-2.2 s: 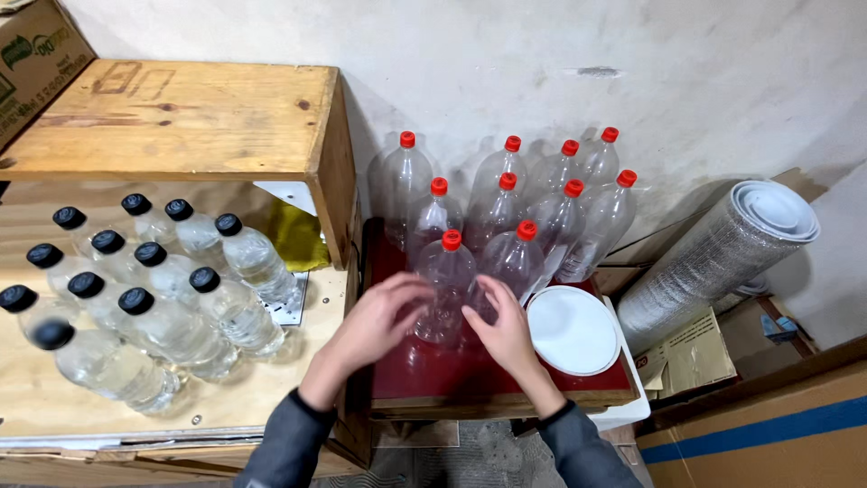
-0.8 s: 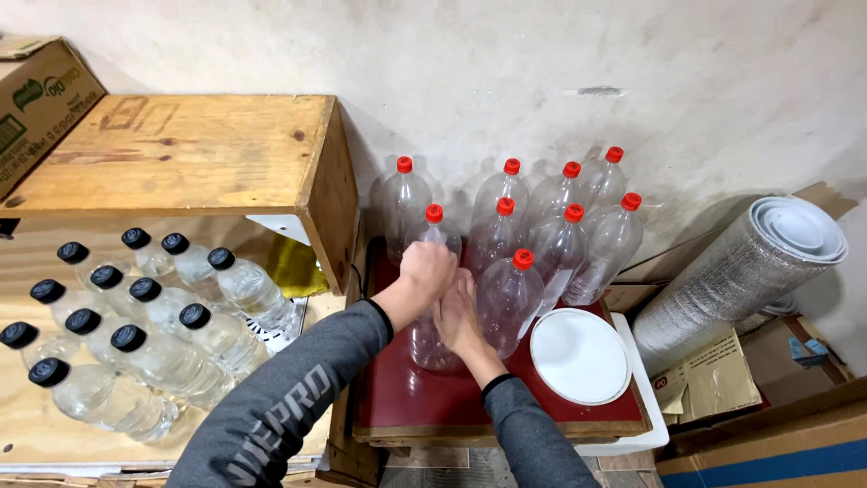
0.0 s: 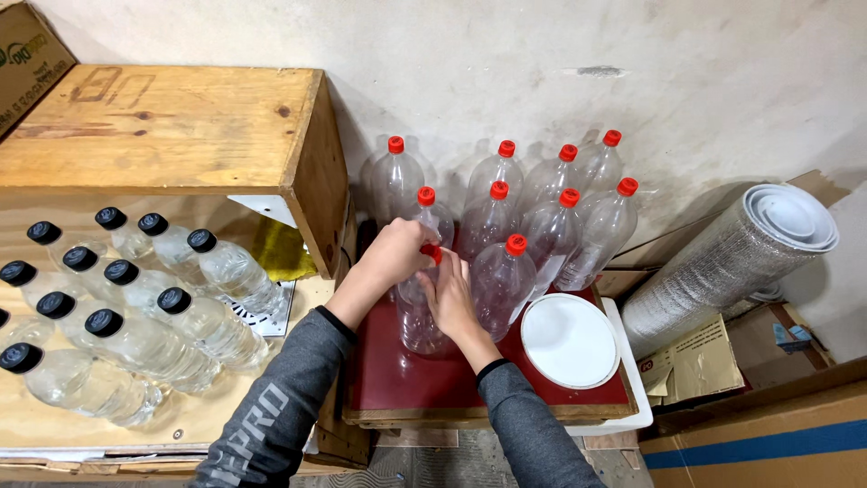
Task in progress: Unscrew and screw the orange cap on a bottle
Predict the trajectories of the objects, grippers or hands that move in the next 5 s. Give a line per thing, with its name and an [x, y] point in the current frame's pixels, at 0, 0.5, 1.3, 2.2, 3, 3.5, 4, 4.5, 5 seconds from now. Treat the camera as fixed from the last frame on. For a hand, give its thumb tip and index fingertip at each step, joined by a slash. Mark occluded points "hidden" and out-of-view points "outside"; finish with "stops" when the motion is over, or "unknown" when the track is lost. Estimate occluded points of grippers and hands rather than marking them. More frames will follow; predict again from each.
orange bottle cap: [431, 252] [432, 251] [433, 252] [488, 308] [556, 360] stops
orange bottle cap: [516, 244] [516, 244] [516, 244] [516, 244] [516, 244] [518, 248] [518, 258] [532, 254] [519, 255]
left hand: [431, 266]/[439, 253] [445, 268]/[434, 243] [438, 267]/[434, 231] [496, 317]/[497, 292] [564, 327]/[556, 322] [531, 258]/[528, 231] [537, 263]/[514, 231] [527, 259]/[521, 236] [531, 263]/[511, 227]
right hand: [418, 273]/[432, 252] [420, 276]/[435, 252] [420, 278]/[436, 253] [496, 341]/[508, 300] [592, 353]/[589, 332] [498, 295]/[503, 247] [501, 302]/[506, 255] [509, 297]/[515, 252] [499, 298]/[502, 252]

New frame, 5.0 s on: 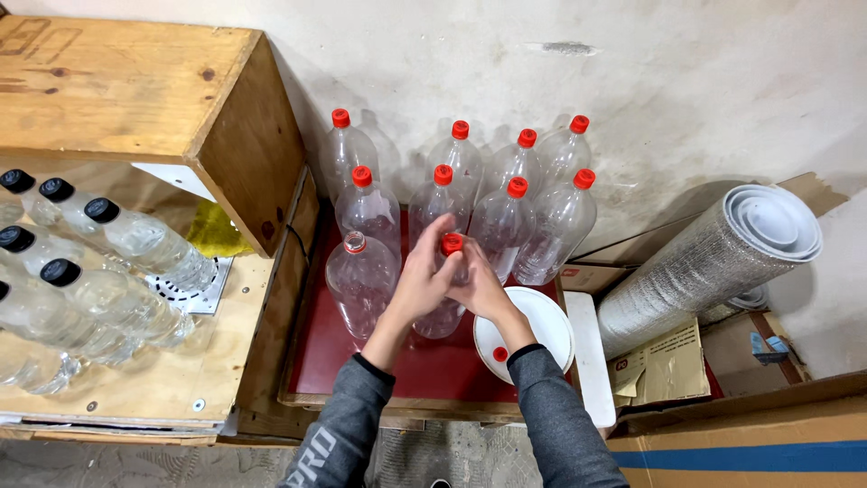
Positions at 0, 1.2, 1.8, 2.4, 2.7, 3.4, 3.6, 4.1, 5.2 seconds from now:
orange bottle cap: [451, 244] [501, 343] stops
left hand: [461, 253]/[442, 214] [501, 357]/[499, 355] [515, 278]/[523, 266] [524, 194]/[517, 169] [520, 194]/[514, 171] [513, 202]/[514, 174] [538, 203]/[510, 169] [514, 198]/[515, 168] [508, 327]/[511, 323]
right hand: [436, 288]/[443, 239] [526, 327]/[553, 283] [547, 270]/[549, 245] [509, 225]/[516, 189] [510, 230]/[516, 188] [502, 240]/[513, 195] [500, 233]/[509, 192] [504, 227]/[511, 192] [547, 242]/[566, 202]

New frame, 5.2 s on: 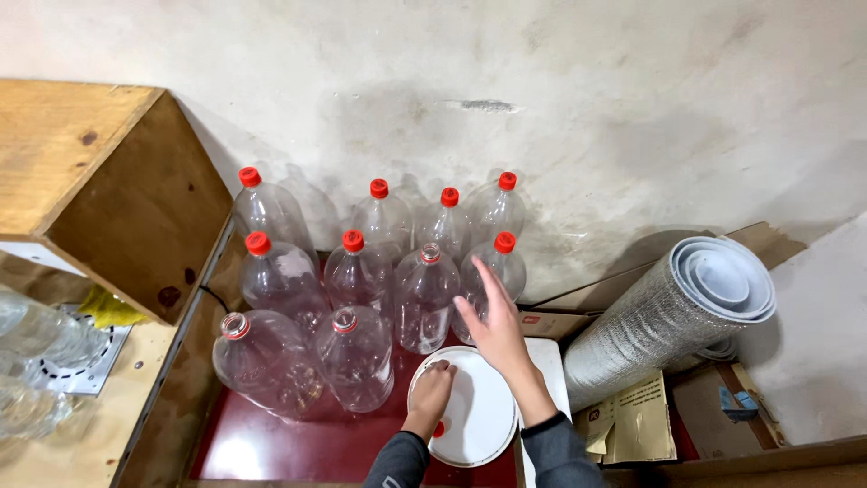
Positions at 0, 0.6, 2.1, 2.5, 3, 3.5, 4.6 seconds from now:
orange bottle cap: [504, 241] [504, 236] [501, 252] [493, 313] [485, 367] stops
left hand: [446, 380]/[450, 375] [508, 242]/[496, 206] [510, 264]/[505, 241] [487, 384]/[485, 383] [516, 226]/[514, 227] [507, 183]/[501, 163] [514, 187]/[501, 160]
right hand: [452, 301]/[474, 257] [486, 273]/[497, 232] [484, 266]/[495, 232] [488, 273]/[507, 234] [515, 204]/[529, 185] [491, 204]/[502, 176] [492, 206]/[498, 180]

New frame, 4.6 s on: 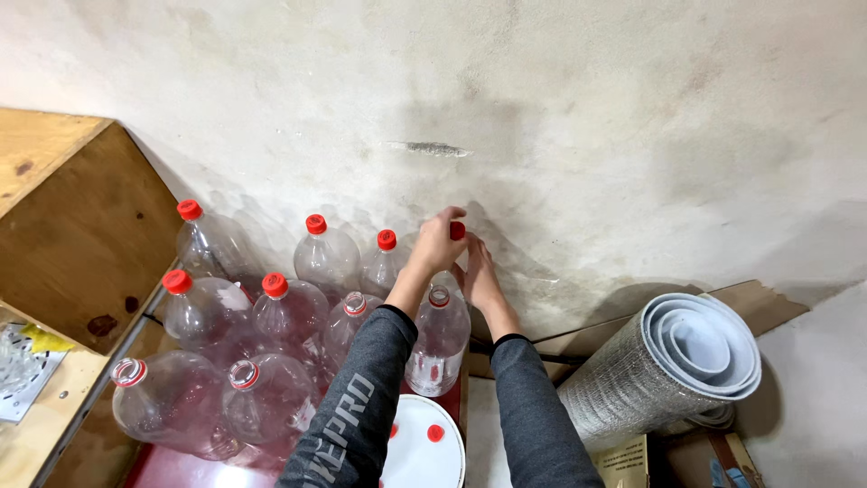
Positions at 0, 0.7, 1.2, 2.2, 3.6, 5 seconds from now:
orange bottle cap: [457, 230] [462, 227] [462, 228] [415, 457] stops
orange bottle cap: [386, 240] [386, 240] [386, 240] [386, 240] [399, 236] [409, 244]
left hand: [470, 240]/[459, 210] [470, 235]/[463, 198] [462, 232]/[469, 211] [404, 457]/[412, 445] [406, 249]/[387, 215] [396, 239]/[402, 236]
right hand: [447, 259]/[456, 230] [446, 257]/[466, 228] [444, 257]/[463, 228] [498, 279]/[520, 251] [396, 266]/[404, 247] [395, 268]/[404, 249]

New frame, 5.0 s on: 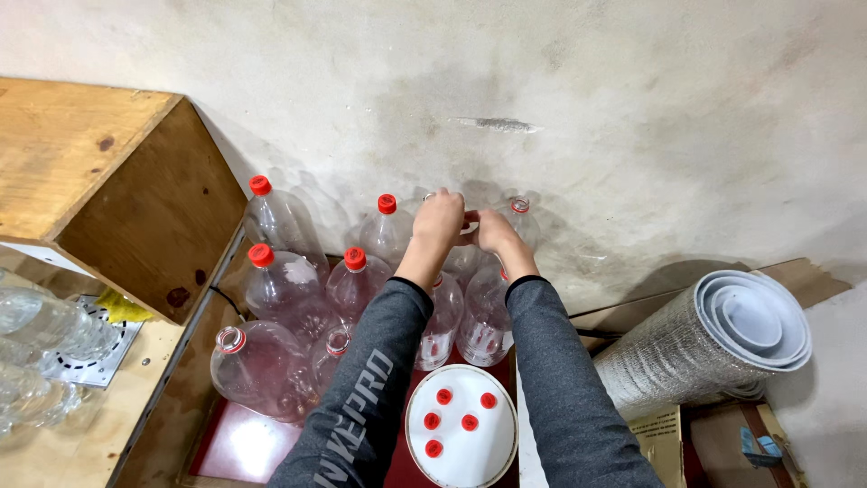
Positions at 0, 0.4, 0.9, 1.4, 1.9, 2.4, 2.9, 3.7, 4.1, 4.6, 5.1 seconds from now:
orange bottle cap: [465, 221] [464, 288] [463, 376] [463, 469] stops
orange bottle cap: [355, 258] [355, 258] [355, 258] [355, 258] [361, 255] [355, 254] [358, 259] [354, 229] [402, 337] [451, 451] [451, 451]
left hand: [453, 216]/[458, 213] [466, 195]/[458, 196] [454, 467]/[462, 457] [361, 307]/[364, 298] [365, 266]/[367, 247] [362, 263]/[357, 243] [355, 269]/[366, 247] [356, 249]/[342, 239] [433, 460]/[442, 444] [443, 409]/[443, 393] [392, 211]/[401, 210]
right hand: [450, 244]/[456, 226] [460, 241]/[461, 227] [495, 226]/[509, 191] [359, 293]/[371, 252] [360, 291]/[370, 260] [351, 286]/[364, 259] [346, 286]/[365, 256] [351, 288]/[369, 260] [424, 295]/[426, 251] [415, 258]/[419, 225] [386, 230]/[403, 211]

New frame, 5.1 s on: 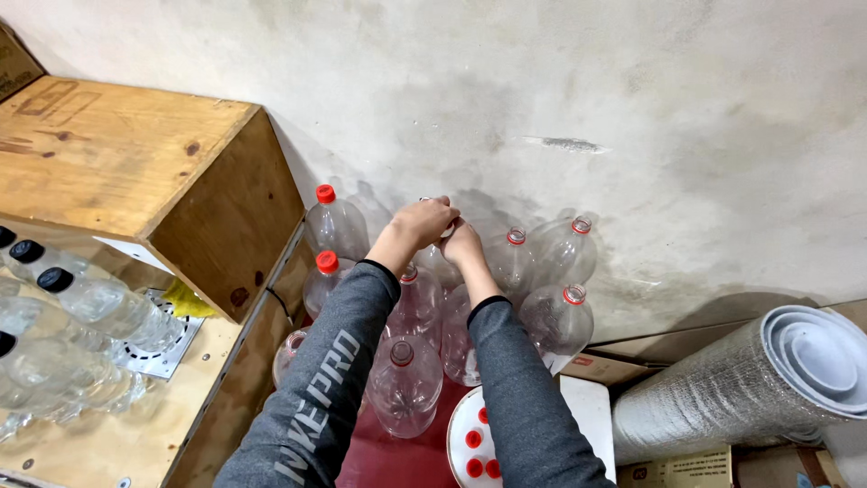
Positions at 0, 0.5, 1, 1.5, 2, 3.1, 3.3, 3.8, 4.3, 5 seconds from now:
orange bottle cap: [438, 220] [439, 220] [440, 220] [442, 219] [451, 198] [533, 467] stops
orange bottle cap: [327, 262] [327, 262] [327, 262] [327, 262] [327, 262] [327, 262] [326, 264] [339, 250] stops
left hand: [440, 224]/[448, 222] [440, 219]/[434, 218] [434, 222]/[439, 214] [434, 224]/[448, 211] [444, 218]/[455, 203] [427, 376]/[426, 366] [319, 267]/[326, 253] [341, 262]/[346, 241] [332, 270]/[340, 249] [337, 265]/[349, 254]
right hand: [433, 242]/[449, 224] [441, 236]/[441, 229] [428, 237]/[445, 220] [428, 237]/[447, 220] [438, 239]/[451, 221] [435, 313]/[426, 287] [338, 276]/[349, 250] [339, 281]/[351, 257] [335, 287]/[348, 266] [341, 287]/[355, 269]

